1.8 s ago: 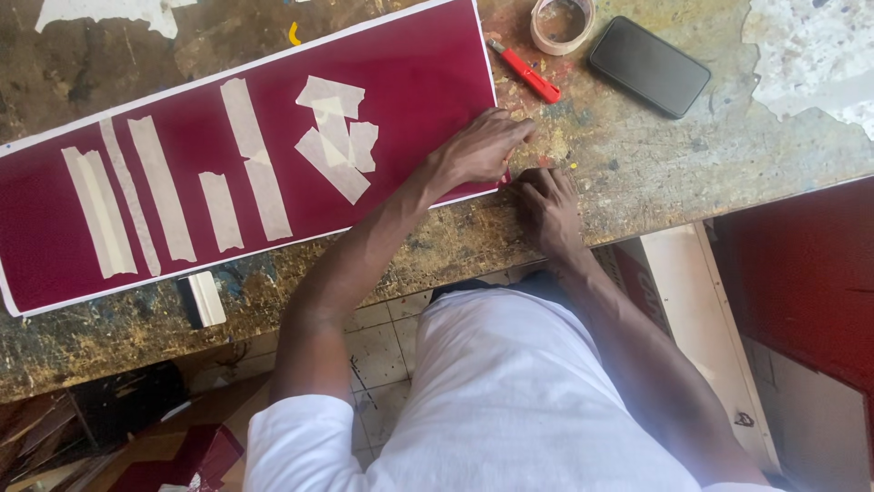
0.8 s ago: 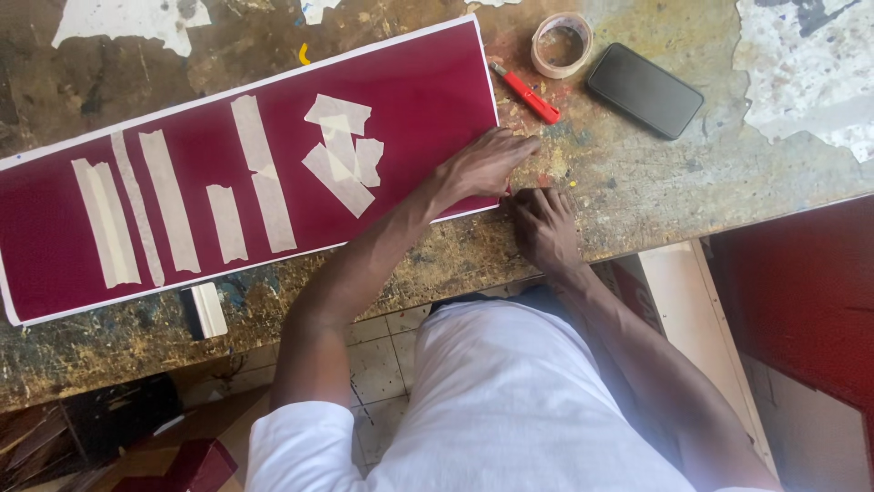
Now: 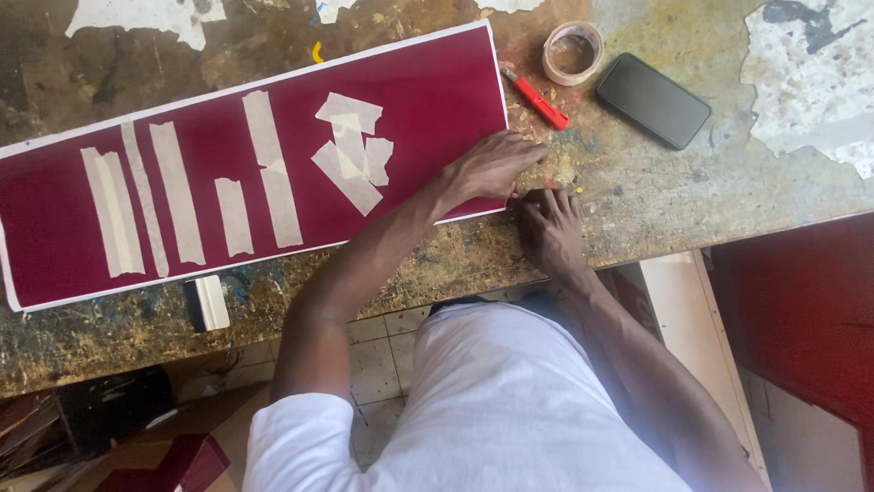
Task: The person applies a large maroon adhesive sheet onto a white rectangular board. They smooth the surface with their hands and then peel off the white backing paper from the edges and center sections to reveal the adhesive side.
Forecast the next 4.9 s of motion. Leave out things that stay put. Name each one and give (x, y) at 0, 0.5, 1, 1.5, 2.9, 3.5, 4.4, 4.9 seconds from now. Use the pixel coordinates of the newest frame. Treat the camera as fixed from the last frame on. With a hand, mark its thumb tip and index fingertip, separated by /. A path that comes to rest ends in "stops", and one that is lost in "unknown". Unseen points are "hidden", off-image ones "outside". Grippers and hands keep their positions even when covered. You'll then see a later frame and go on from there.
maroon adhesive sheet with white backing: (259, 171) (255, 173) (258, 177) (259, 163) (253, 129) (248, 133) stops
left hand: (515, 188)/(542, 160) (505, 134)/(517, 99) (478, 86)/(463, 19) (461, 44)/(464, 29) (464, 8)/outside (464, 13)/(471, 9) outside/(470, 6) outside
right hand: (520, 215)/(515, 204) (520, 217)/(512, 199) (524, 219)/(513, 203) (526, 199)/(515, 188) (472, 18)/(475, 9) (477, 20)/(472, 8) (469, 22)/(472, 12) (468, 23)/(463, 20)

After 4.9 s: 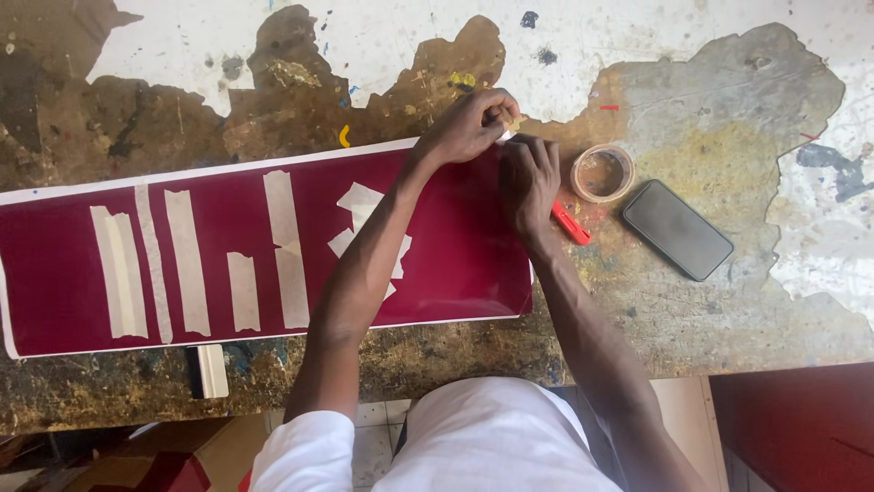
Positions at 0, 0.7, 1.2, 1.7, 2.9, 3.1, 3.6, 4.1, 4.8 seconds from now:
left hand: (505, 124)/(515, 124) (502, 151)/(516, 128) (509, 140)/(513, 127) (515, 138)/(515, 132) (514, 141)/(511, 136) (515, 139)/(512, 133) (513, 137)/(514, 128) stops
right hand: (506, 155)/(502, 153) (513, 149)/(540, 129) (518, 160)/(541, 138) (524, 177)/(537, 157) (525, 178)/(526, 157) (524, 179)/(522, 162) (525, 178)/(522, 160) (527, 177)/(519, 156) (525, 176)/(518, 142)

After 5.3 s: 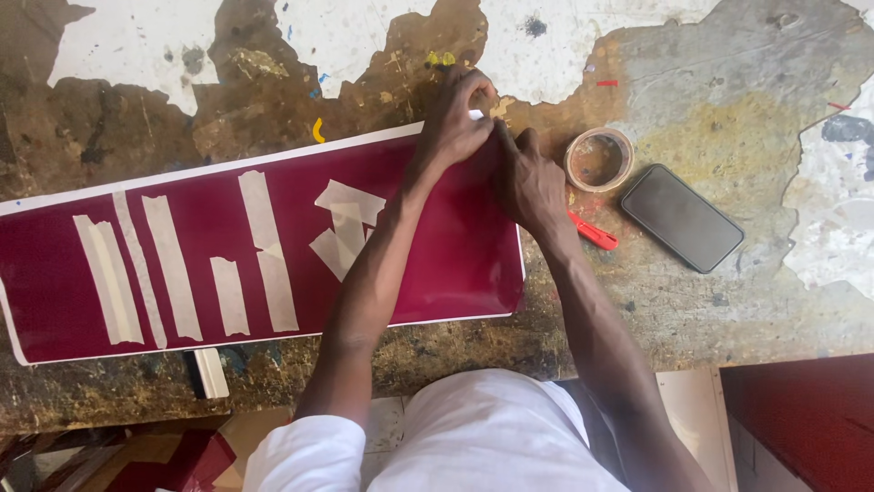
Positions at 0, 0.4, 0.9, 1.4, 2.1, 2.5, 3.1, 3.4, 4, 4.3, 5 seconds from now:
left hand: (481, 123)/(488, 106) (481, 119)/(483, 97) (462, 119)/(476, 96) (498, 133)/(485, 92) (474, 128)/(478, 109) (497, 212)/(503, 195) (477, 300)/(475, 276) (477, 300)/(475, 278) (476, 309)/(475, 291) (475, 304)/(475, 288) (257, 321)/(252, 309)
right hand: (501, 168)/(497, 122) (511, 181)/(494, 151) (482, 172)/(494, 142) (510, 168)/(536, 103) (487, 281)/(483, 251) (542, 318)/(527, 306) (522, 341)/(510, 330) (517, 342)/(510, 319) (519, 345)/(507, 321) (528, 332)/(513, 315) (366, 325)/(362, 309)

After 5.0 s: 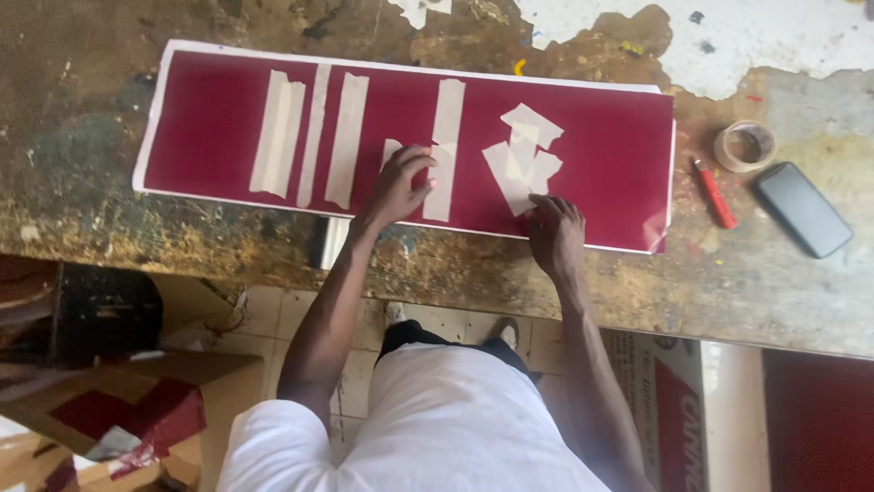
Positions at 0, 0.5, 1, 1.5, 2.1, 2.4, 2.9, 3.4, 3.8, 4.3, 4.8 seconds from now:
maroon adhesive sheet with white backing: (407, 145) (407, 145) (407, 145) (407, 145) (407, 145) (407, 145) (390, 140) (381, 139) stops
white squeegee with black edge: (329, 242) (329, 242) (314, 240) (342, 136) (360, 141) stops
left hand: (431, 184)/(436, 169) (306, 162)/(304, 141) (280, 164)/(253, 130) (273, 163)/(247, 131) (231, 162)/(231, 134) (154, 146)/(155, 132) (125, 167)/(114, 135) (106, 163)/(105, 124) (121, 179)/(124, 142) (116, 182)/(121, 148) (112, 170)/(110, 137)
right hand: (527, 215)/(529, 199) (354, 192)/(355, 179) (302, 247)/(301, 201) (316, 129)/(338, 101) (256, 136)/(253, 113) (170, 151)/(173, 135) (161, 154)/(158, 140) (114, 185)/(106, 165) (92, 186)/(88, 164) (97, 179)/(88, 166) (91, 173)/(92, 163)

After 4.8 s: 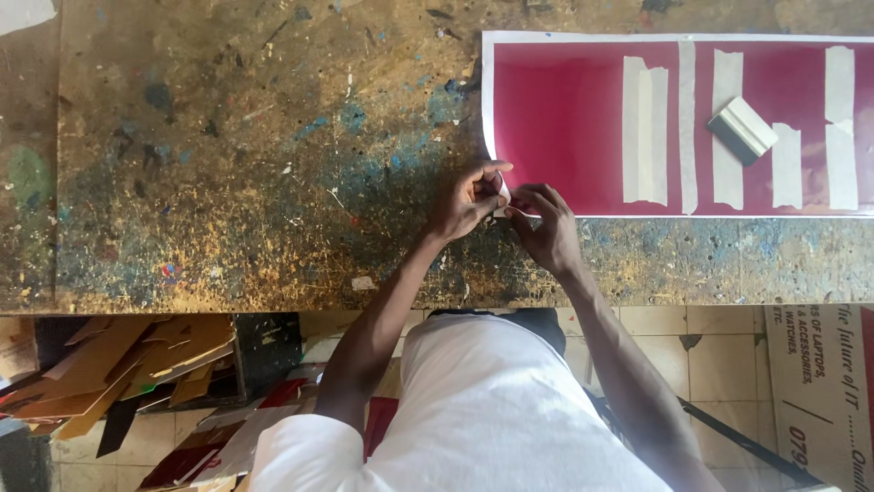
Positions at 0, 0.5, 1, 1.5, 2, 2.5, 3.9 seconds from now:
left hand: (509, 202)/(509, 164) (513, 202)/(517, 171) (519, 195)/(522, 171) (516, 195)/(520, 174) (519, 194)/(523, 177) (512, 193)/(506, 185) (502, 185)/(502, 186)
right hand: (504, 210)/(509, 198) (509, 208)/(510, 201) (518, 203)/(515, 198) (511, 208)/(516, 198) (525, 199)/(520, 196) (523, 196)/(517, 189) (509, 183)/(497, 178)

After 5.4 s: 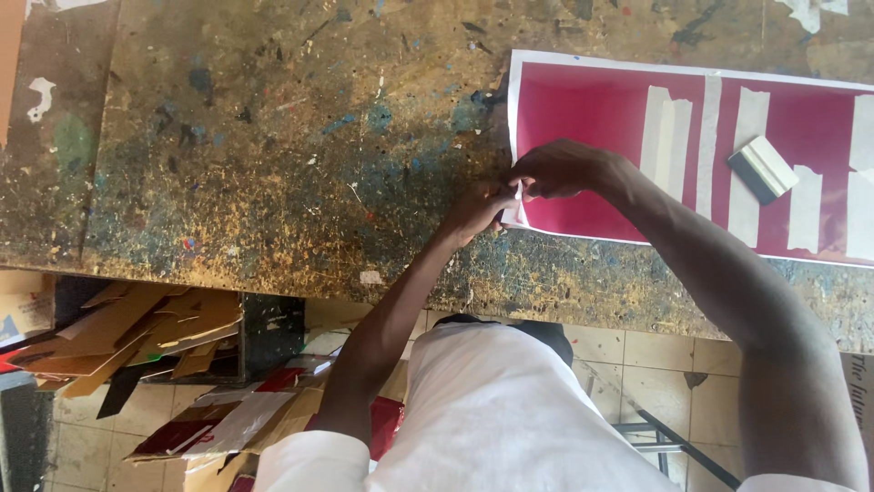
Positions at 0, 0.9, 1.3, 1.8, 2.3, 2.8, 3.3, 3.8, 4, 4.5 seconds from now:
small scrap of white backing paper: (511, 215) (516, 221) (519, 233) (467, 178) (459, 170) stops
left hand: (515, 200)/(513, 205) (515, 217)/(518, 217) (506, 231)/(517, 232) (466, 151)/(461, 150) (526, 197)/(511, 158) (521, 199)/(506, 148) (518, 199)/(508, 156) (510, 198)/(502, 171) stops
right hand: (529, 194)/(508, 190) (532, 189)/(522, 182) (527, 191)/(519, 182) (529, 192)/(515, 183) (526, 195)/(507, 171) (530, 238)/(531, 217) (531, 226)/(531, 225) (537, 230)/(531, 226) stops

